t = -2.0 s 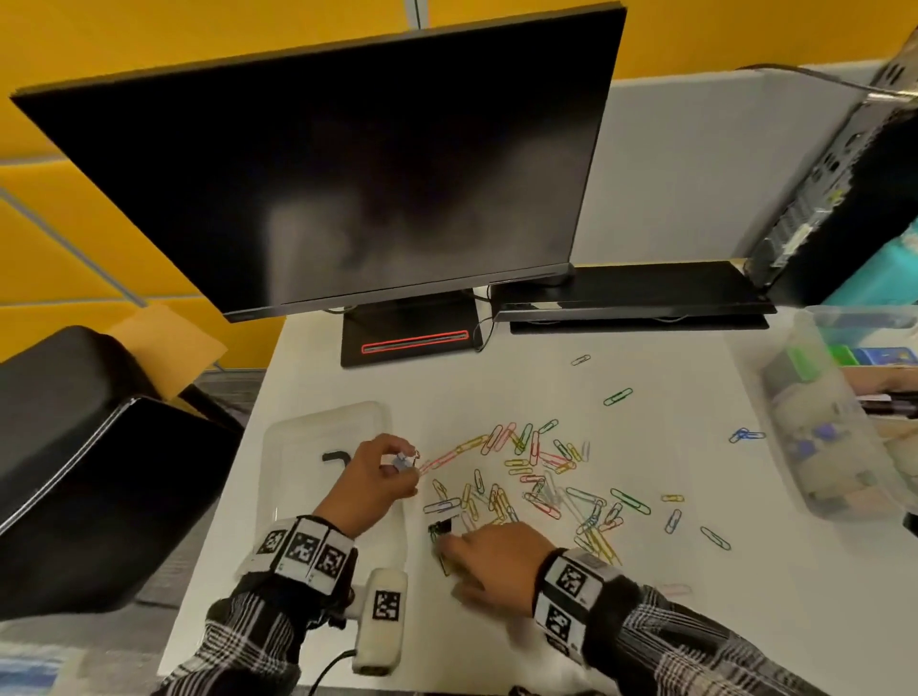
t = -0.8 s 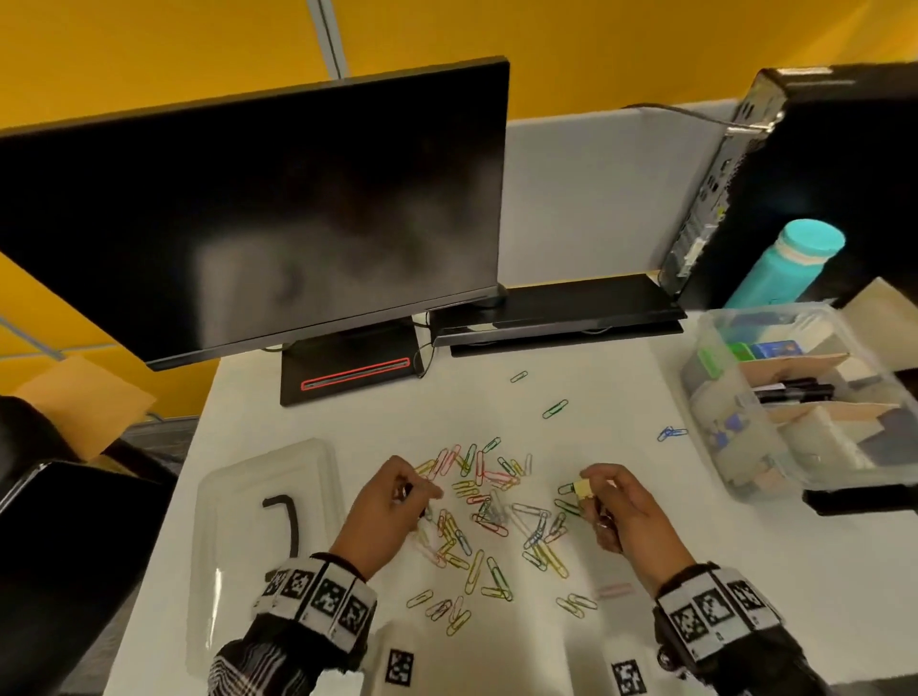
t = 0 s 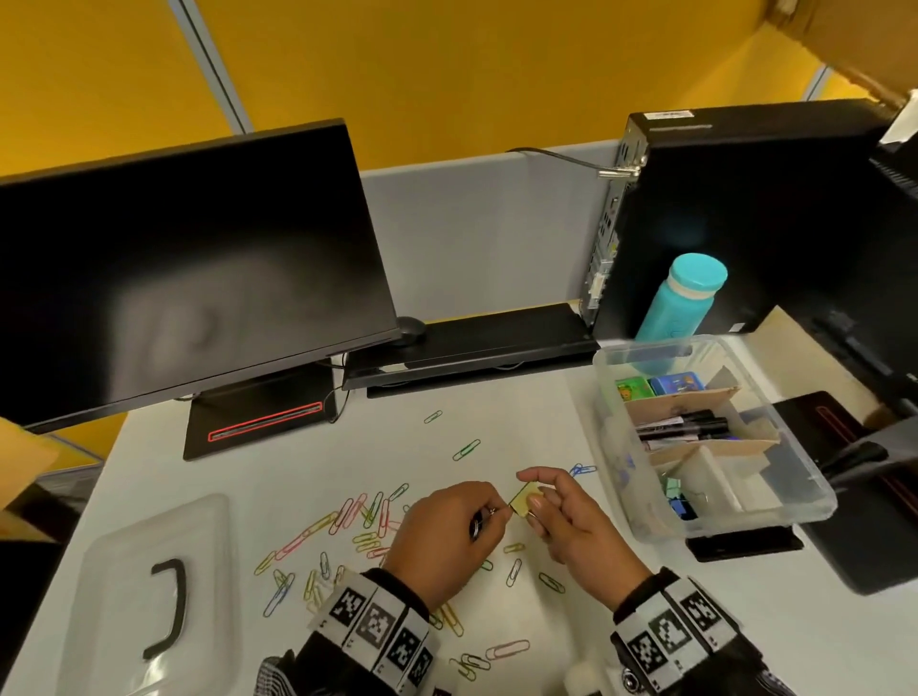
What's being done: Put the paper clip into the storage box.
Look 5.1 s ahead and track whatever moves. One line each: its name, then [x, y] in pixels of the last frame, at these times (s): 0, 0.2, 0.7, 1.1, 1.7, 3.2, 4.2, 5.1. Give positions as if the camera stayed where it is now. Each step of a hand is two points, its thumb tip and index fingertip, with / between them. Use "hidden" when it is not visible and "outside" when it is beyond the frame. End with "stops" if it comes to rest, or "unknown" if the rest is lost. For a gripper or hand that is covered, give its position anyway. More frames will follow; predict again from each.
bunch of colorful paper clips: [370, 542] [370, 542] [370, 542] [370, 542] [370, 542] [370, 542] [370, 542] [380, 564]
black binder clip: [478, 524] [479, 517] [437, 496] [428, 493] [380, 455] hidden hidden hidden
yellow binder clip: [525, 499] [519, 488] [486, 507] [465, 519] [501, 518] hidden hidden hidden
left hand: [511, 508]/[506, 518] [504, 495]/[500, 507] [481, 481]/[495, 493] [467, 487]/[457, 507] [413, 432]/[404, 452] [708, 491]/[702, 475] outside/[293, 657] [391, 612]/[373, 611]
right hand: [530, 499]/[514, 480] [522, 487]/[507, 470] [486, 502]/[476, 447] [460, 514]/[451, 440] [496, 525]/[493, 472] [749, 490]/[756, 461] outside/[510, 558] [426, 595]/[445, 595]

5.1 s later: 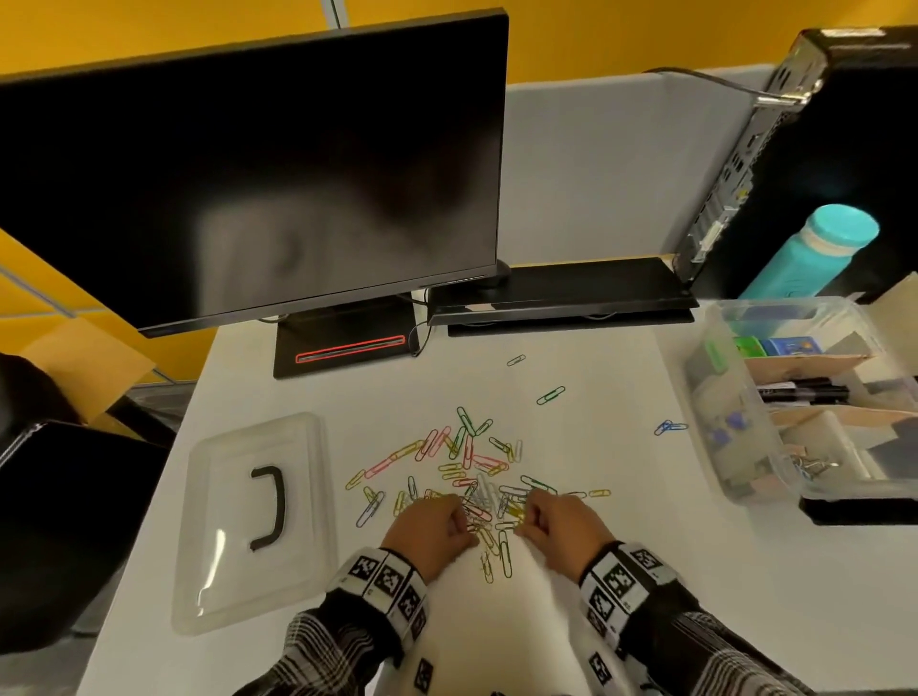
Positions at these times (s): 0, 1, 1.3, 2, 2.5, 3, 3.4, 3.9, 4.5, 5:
bunch of colorful paper clips: [470, 491] [492, 473] [505, 459] [512, 477] [509, 498] [493, 499] [507, 499] [510, 495] [516, 496] [541, 493]
left hand: [481, 536]/[464, 533] [440, 467]/[429, 413] [473, 459]/[478, 404] [485, 485]/[517, 446] [479, 490]/[493, 440] [487, 538]/[471, 461] [491, 573]/[456, 451] [484, 530]/[510, 440] [474, 524]/[479, 511] [510, 480]/[515, 469]
right hand: [513, 525]/[533, 527] [588, 444]/[630, 422] [539, 448]/[529, 418] [543, 519]/[533, 466] [521, 541]/[530, 472] [482, 569]/[532, 463] [510, 553]/[544, 467] [510, 532]/[527, 468] [553, 485]/[539, 479] [635, 456]/[628, 447]

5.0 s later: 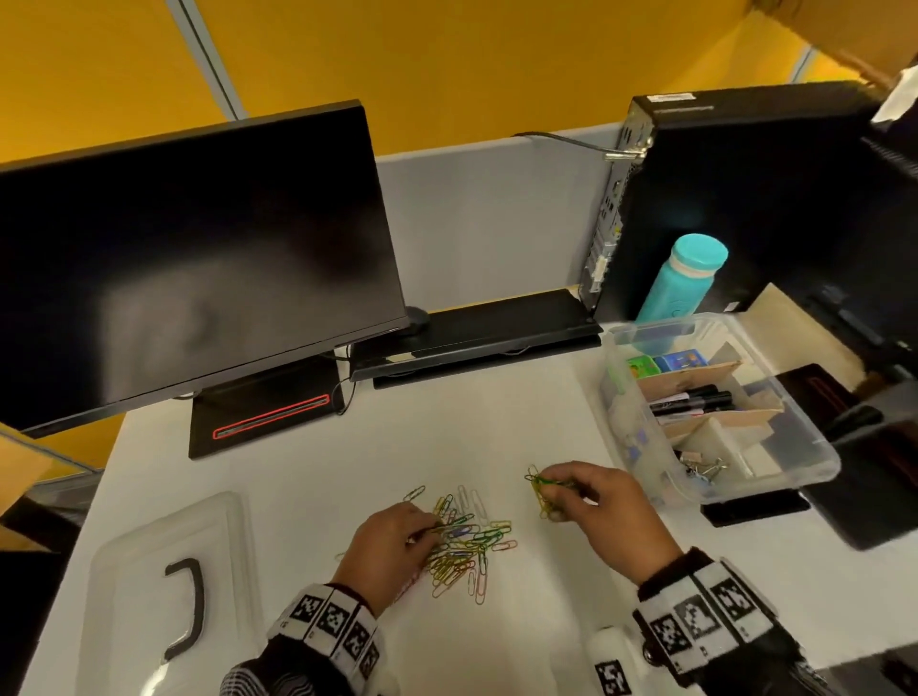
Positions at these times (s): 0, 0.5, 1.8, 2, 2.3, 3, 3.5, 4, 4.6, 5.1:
clear storage box with dividers: [710, 412] [710, 412] [610, 398] [610, 398] [614, 405] stops
bunch of colorful paper clips: [462, 542] [484, 533] [665, 457] [664, 453] [664, 453] [441, 550] [443, 545] [441, 539] [458, 537] [483, 532]
left hand: [441, 530]/[446, 518] [497, 538]/[501, 530] [666, 438]/[665, 423] [669, 426]/[673, 412] [452, 471]/[460, 453] [420, 623]/[390, 535] [434, 555]/[438, 506] [413, 533]/[416, 529] [426, 538]/[439, 528] [445, 545]/[460, 529]
right hand: [546, 490]/[537, 483] [774, 442]/[753, 436] [711, 435]/[685, 413] [707, 435]/[691, 412] [638, 469]/[623, 426] [449, 605]/[466, 506] [451, 560]/[456, 515] [488, 537]/[467, 519] [634, 427]/[636, 428] [660, 428]/[645, 414]

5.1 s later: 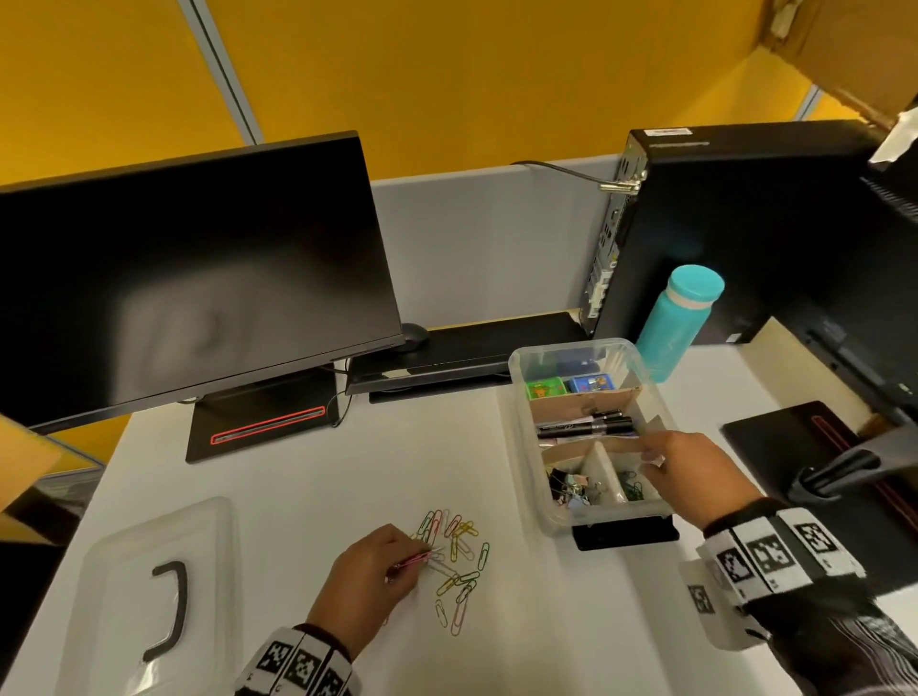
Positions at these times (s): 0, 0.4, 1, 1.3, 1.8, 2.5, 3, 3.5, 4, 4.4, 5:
bunch of colorful paper clips: [449, 557] [676, 485] [594, 540] [594, 540] [412, 563] [442, 578] [449, 574] [462, 573] [465, 569] [633, 483] [449, 582]
left hand: [421, 565]/[437, 550] [611, 499]/[623, 486] [650, 467]/[651, 470] [518, 455]/[529, 447] [366, 592]/[361, 562] [459, 634]/[438, 531] [431, 621]/[426, 600] [411, 632]/[418, 603] [449, 536]/[454, 536] [623, 470]/[618, 476] [450, 487]/[453, 479]
right hand: [645, 459]/[632, 444] [689, 490]/[681, 443] [691, 491]/[684, 442] [680, 494]/[676, 439] [458, 564]/[435, 518] [469, 606]/[460, 536] [498, 634]/[486, 597] [493, 533]/[480, 531] [638, 476]/[621, 473] [686, 493]/[678, 454] [612, 526]/[599, 484]

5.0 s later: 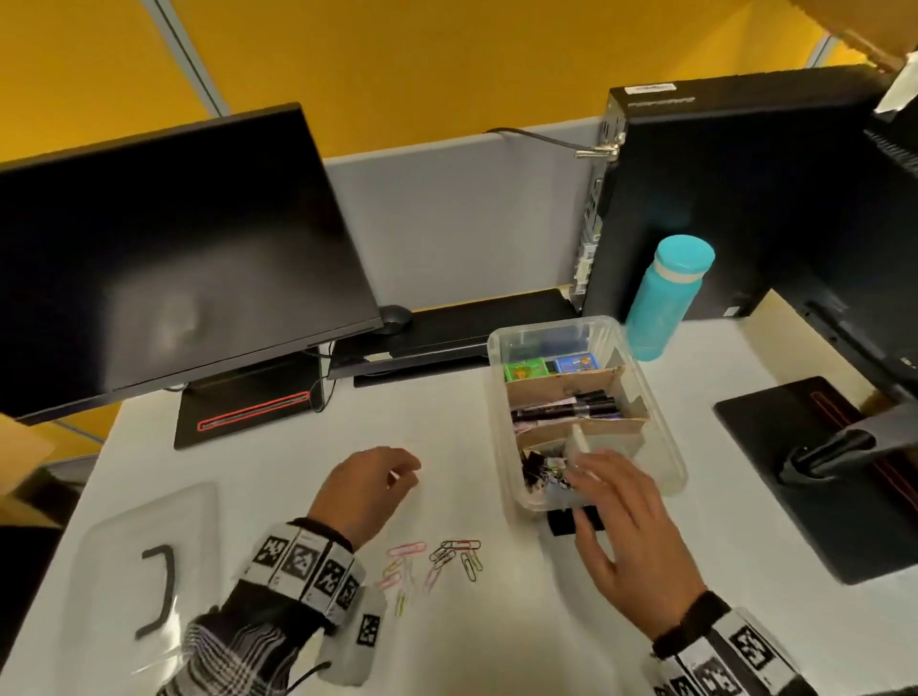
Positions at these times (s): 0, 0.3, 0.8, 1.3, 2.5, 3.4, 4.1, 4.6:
bunch of colorful paper clips: [430, 563] [430, 563] [417, 565] [415, 564] [410, 551] [408, 530] [430, 533] [339, 515]
left hand: [421, 472]/[426, 464] [407, 613]/[375, 555] [377, 570]/[376, 561] [378, 578]/[380, 566] [399, 547]/[393, 531] [368, 516]/[369, 513] [420, 533]/[415, 519] [343, 494]/[337, 503]
right hand: [577, 512]/[566, 470] [459, 585]/[460, 533] [491, 613]/[472, 578] [470, 539]/[471, 539] [435, 563]/[445, 554] [454, 554]/[465, 554] [482, 545]/[489, 556] [431, 539]/[443, 567]

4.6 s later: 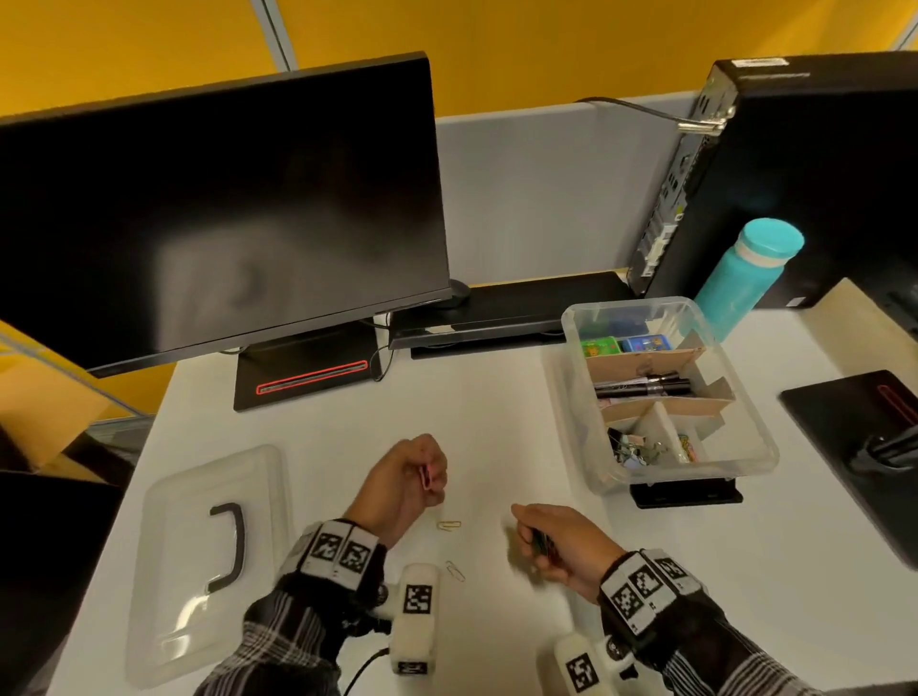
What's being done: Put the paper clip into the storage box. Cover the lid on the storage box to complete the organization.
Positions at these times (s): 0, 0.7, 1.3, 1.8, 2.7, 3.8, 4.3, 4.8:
clear plastic lid with black handle: [212, 555] [212, 555] [212, 555] [212, 555] [212, 555] [233, 522] [506, 373] [665, 378]
bunch of colorful paper clips: [427, 478] [449, 527] [694, 446] [694, 446] [694, 446] hidden hidden hidden
left hand: [434, 457]/[428, 465] [431, 504]/[437, 491] [443, 520]/[442, 510] [487, 490]/[474, 493] [682, 404]/[679, 366] [174, 522]/[162, 515] [440, 377]/[439, 349] [609, 356]/[595, 318]
right hand: [513, 507]/[530, 534] [471, 562]/[476, 556] [708, 421]/[714, 413] [742, 427]/[741, 391] [732, 437]/[743, 389] [289, 547]/[307, 505] [588, 387]/[593, 350] [747, 396]/[742, 373]

